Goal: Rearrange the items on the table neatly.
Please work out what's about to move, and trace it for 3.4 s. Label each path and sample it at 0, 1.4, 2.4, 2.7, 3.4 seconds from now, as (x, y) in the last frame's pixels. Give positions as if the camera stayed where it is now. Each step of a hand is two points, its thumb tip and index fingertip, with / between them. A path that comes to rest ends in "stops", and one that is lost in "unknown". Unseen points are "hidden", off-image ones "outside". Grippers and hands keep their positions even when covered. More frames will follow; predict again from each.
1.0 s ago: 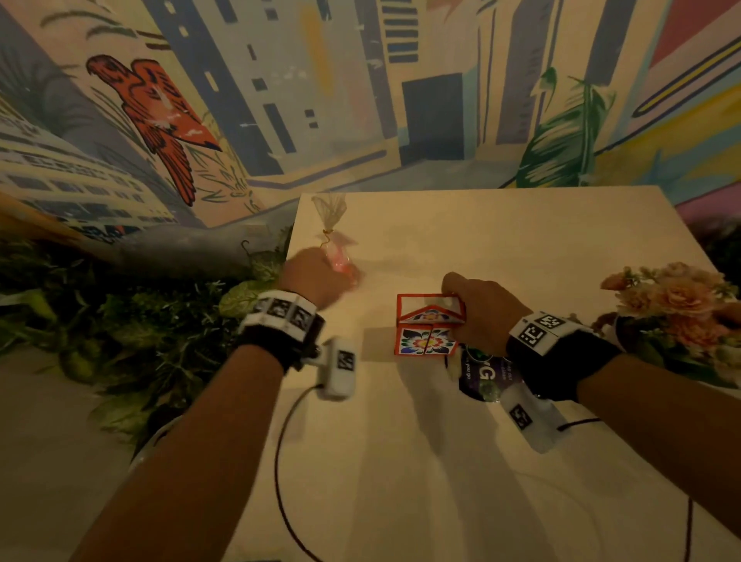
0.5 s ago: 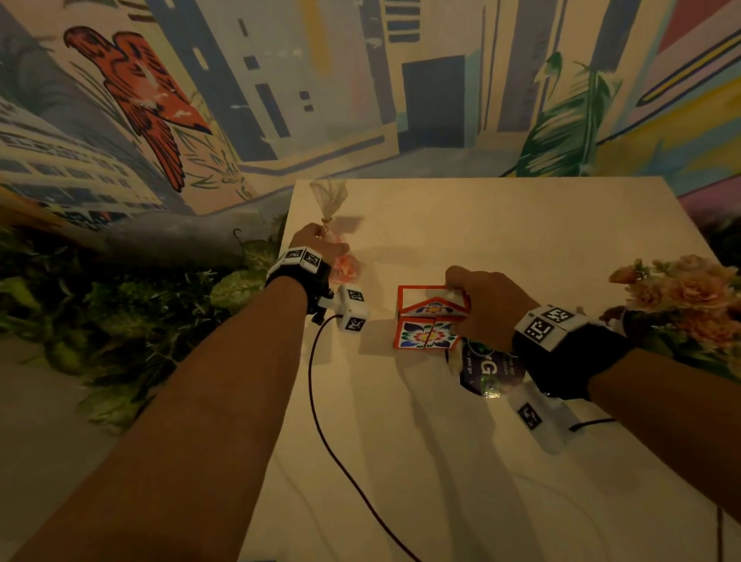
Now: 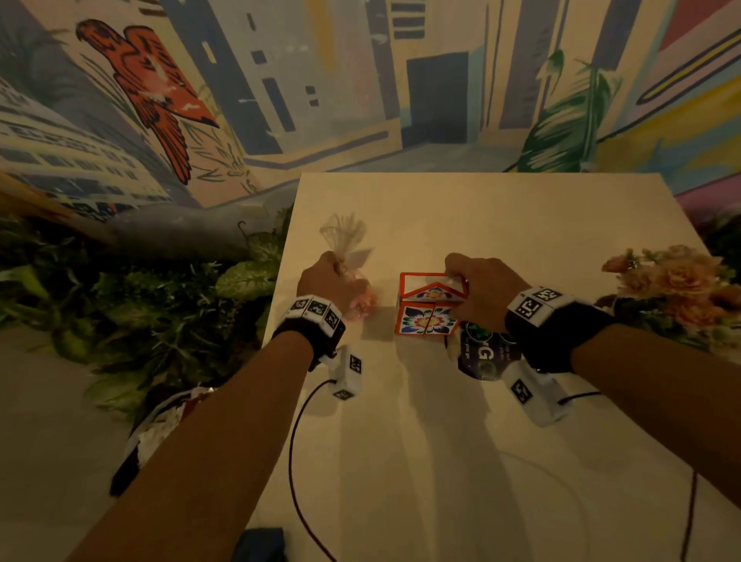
pink candy bag in clear wrap: (354, 285) (352, 301) stops
red patterned house-shaped box: (430, 305) (447, 306) (425, 303) stops
dark labeled snack pouch: (482, 351) (491, 352) (523, 359) (542, 350) (509, 323)
left hand: (364, 279)/(343, 273) (441, 302)/(442, 280) (515, 337)/(508, 337) (530, 323)/(517, 298) (576, 332)/(573, 289)
right hand: (450, 313)/(455, 281) (479, 346)/(472, 317) (510, 334)/(510, 327) (537, 327)/(528, 305) (673, 442)/(693, 445)

